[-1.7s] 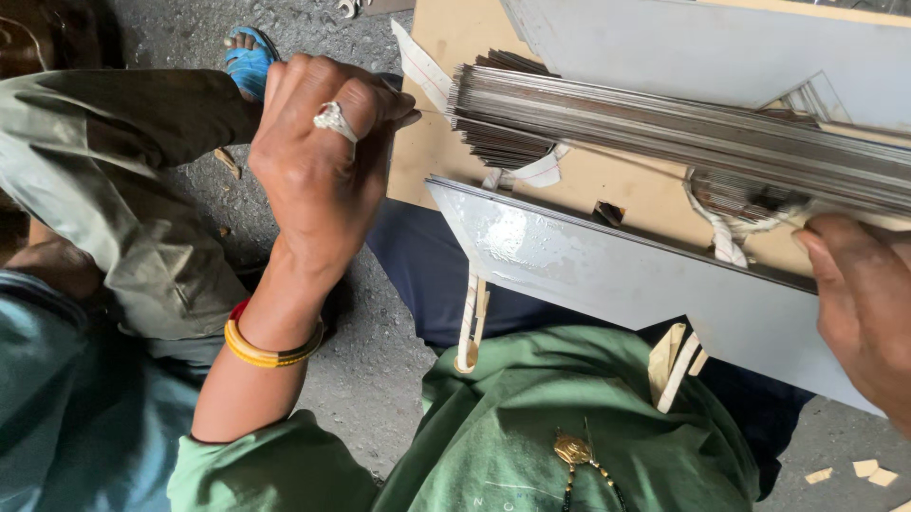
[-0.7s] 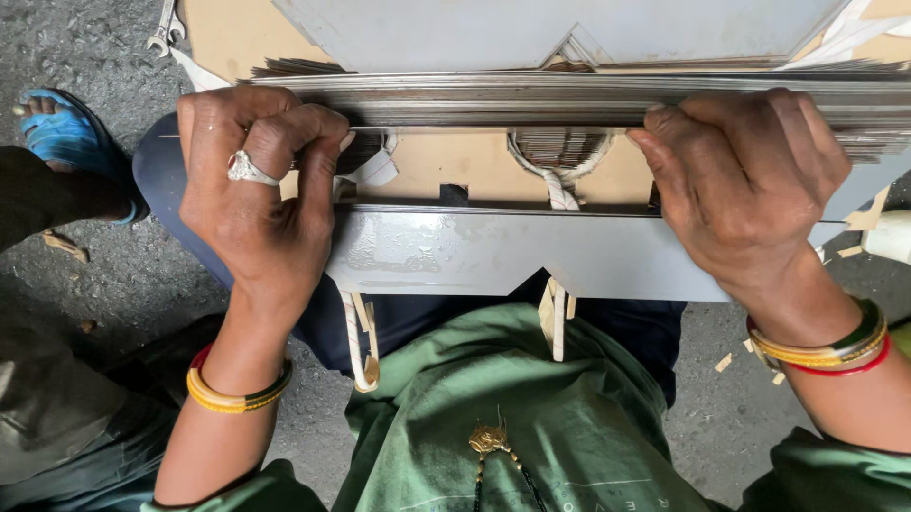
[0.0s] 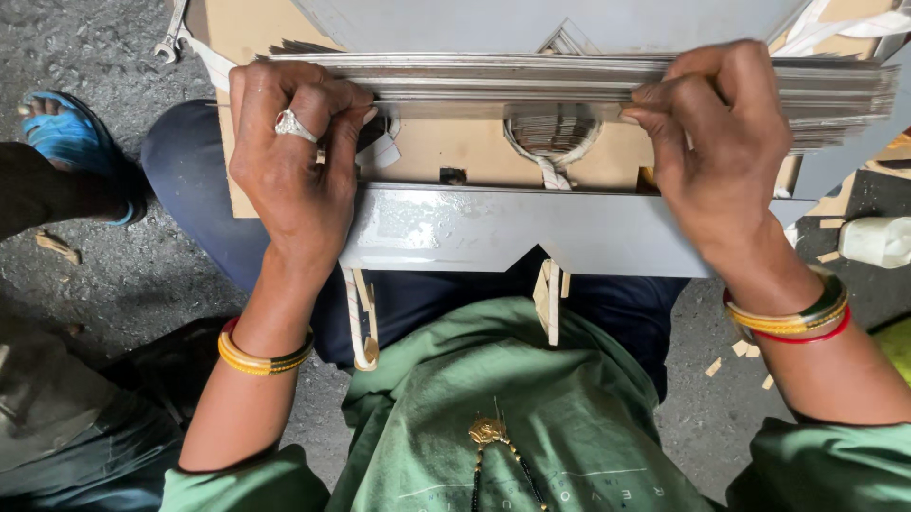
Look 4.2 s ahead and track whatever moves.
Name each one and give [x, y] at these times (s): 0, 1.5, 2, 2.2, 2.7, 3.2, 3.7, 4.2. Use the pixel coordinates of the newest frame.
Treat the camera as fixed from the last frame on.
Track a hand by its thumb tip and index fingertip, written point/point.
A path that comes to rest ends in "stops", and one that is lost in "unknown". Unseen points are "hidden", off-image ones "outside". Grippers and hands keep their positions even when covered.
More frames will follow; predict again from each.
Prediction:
notched grey steel lamination sheet: [505, 110] [554, 114] [532, 110] [546, 107] [554, 110] [549, 101] stops
left hand: [361, 106]/[352, 100] [508, 121]/[520, 101] [348, 116]/[341, 116] [368, 110]/[363, 110] [377, 120]/[378, 117] [487, 204]/[478, 132] [522, 255]/[519, 186] [518, 241]/[505, 169]
right hand: [641, 112]/[662, 114] [671, 131]/[694, 117] [738, 126]/[718, 117] [741, 127]/[728, 125] [727, 128]/[741, 136] [632, 199]/[646, 156] [561, 258]/[585, 177] [562, 254]/[574, 205]

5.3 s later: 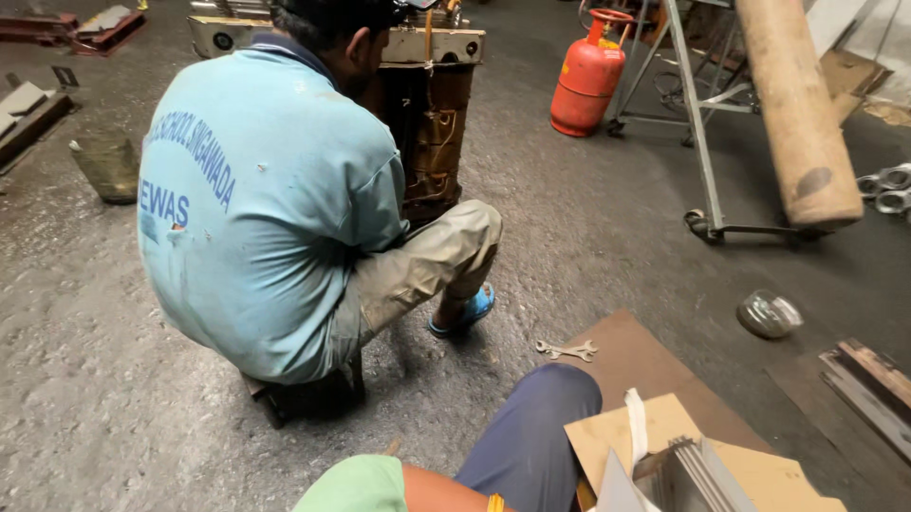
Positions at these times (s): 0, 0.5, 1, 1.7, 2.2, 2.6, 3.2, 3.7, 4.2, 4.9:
notched grey steel lamination sheet: [619, 488] [619, 488] [619, 488] outside outside outside outside outside outside outside

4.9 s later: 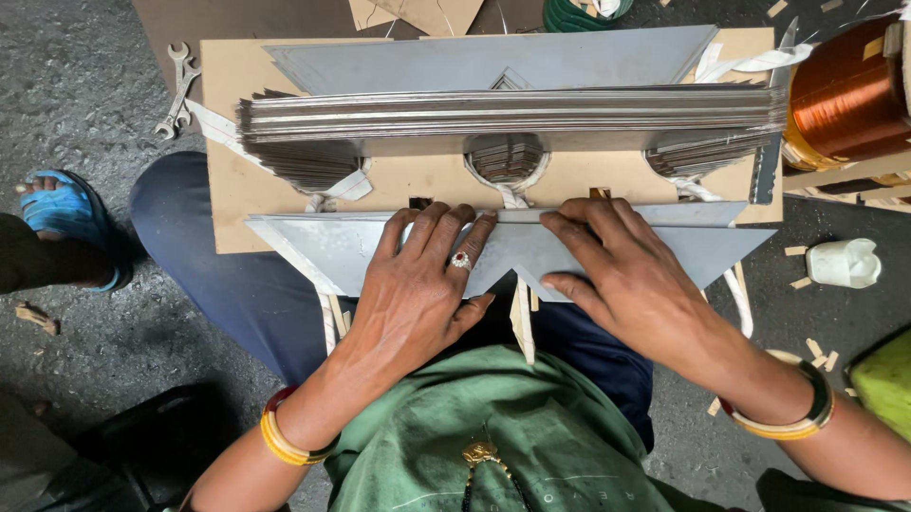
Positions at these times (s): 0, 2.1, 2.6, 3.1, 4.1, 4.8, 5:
notched grey steel lamination sheet: [510, 247] [305, 271] [372, 259] [457, 244] [581, 89] [566, 121] [578, 107]
left hand: [487, 302]/[487, 211] [455, 189]/[454, 128] unknown

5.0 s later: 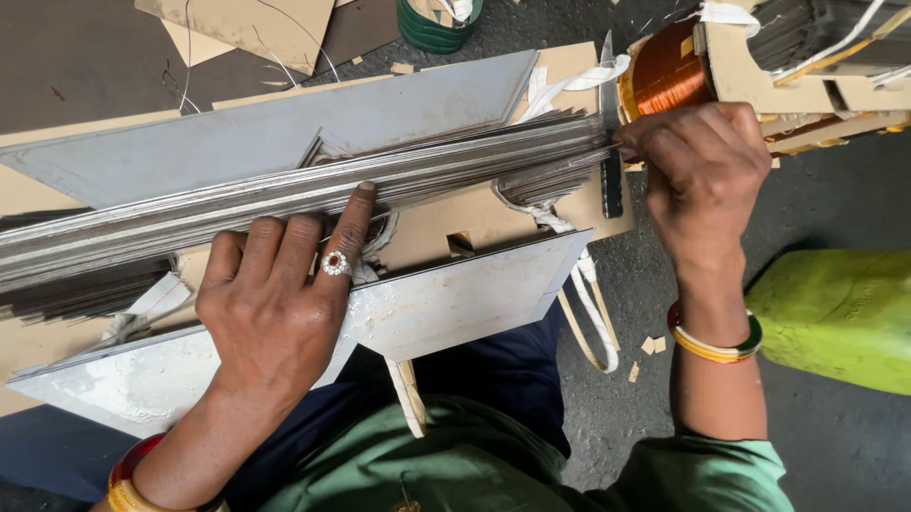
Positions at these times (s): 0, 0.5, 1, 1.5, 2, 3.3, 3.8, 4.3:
notched grey steel lamination sheet: [373, 216] [398, 224] [358, 207] [358, 210] [345, 201] [351, 204] [344, 199] [339, 203]
left hand: [329, 234]/[362, 179] [348, 239]/[386, 188] [300, 231]/[301, 212] [286, 224]/[286, 215] [163, 250]/[152, 233] [140, 273]/[139, 256] [144, 267]/[139, 257] [348, 380]/[297, 299]
right hand: [658, 135]/[634, 141] [665, 140]/[638, 143] [645, 162]/[635, 148] [622, 173]/[604, 164] [596, 180]/[575, 164] [569, 191]/[547, 181] [537, 171]/[533, 180] [372, 360]/[364, 276]

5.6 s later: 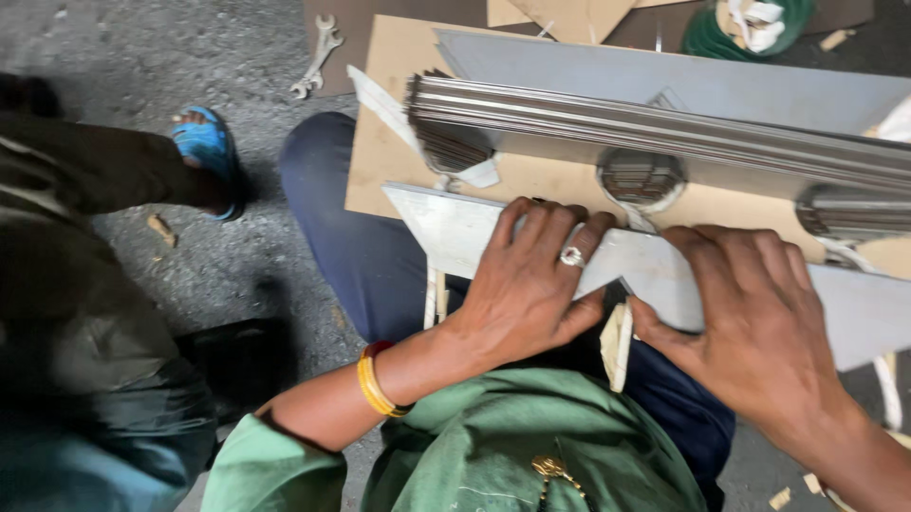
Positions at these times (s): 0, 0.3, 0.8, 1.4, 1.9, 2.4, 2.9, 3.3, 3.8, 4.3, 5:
notched grey steel lamination sheet: [622, 257] [626, 259] [629, 237] [675, 252] [624, 275] [600, 185] [613, 167] [601, 151] [607, 159] [626, 160] [644, 163]
left hand: [597, 294]/[603, 215] [598, 292]/[605, 213] [610, 250]/[566, 239] [643, 280]/[678, 215] [555, 270]/[601, 240] [383, 116]/[389, 93] [360, 113]/[369, 97] [435, 128]/[429, 135] [479, 135]/[480, 130] [489, 131]/[487, 130] [489, 137]/[482, 133]
right hand: [640, 306]/[679, 234] [646, 308]/[671, 233] [579, 382]/[585, 313] [633, 432]/[634, 381] [706, 327]/[713, 298] [701, 293]/[711, 275] [690, 250]/[711, 241] [760, 175]/[800, 166] [743, 187]/[788, 184] [744, 184]/[786, 197] [793, 185]/[799, 192]

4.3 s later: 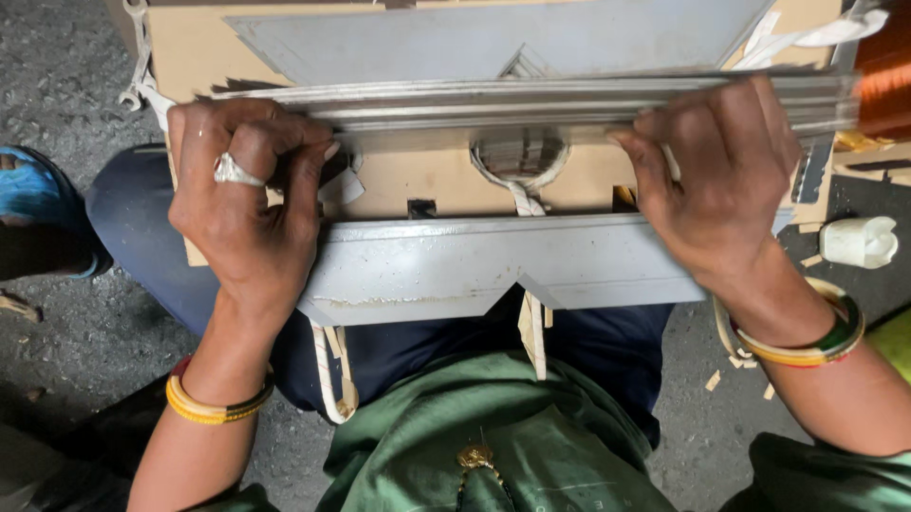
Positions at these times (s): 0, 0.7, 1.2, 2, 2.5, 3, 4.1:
notched grey steel lamination sheet: [491, 138] [513, 134] [517, 138] stops
notched grey steel lamination sheet: [515, 257] [515, 257] [515, 257] [515, 257] [512, 248] [516, 284] [626, 276]
left hand: [320, 140]/[309, 146] [325, 145]/[309, 148] [332, 152]/[343, 150] [487, 313]/[465, 199] [486, 305]/[475, 211] [471, 302]/[467, 247] [467, 363]/[431, 269]
right hand: [617, 138]/[657, 150] [664, 128]/[670, 137] [677, 137]/[670, 140] [583, 242]/[591, 191] [545, 286]/[567, 213] [552, 293]/[575, 253] [549, 311]/[536, 275]

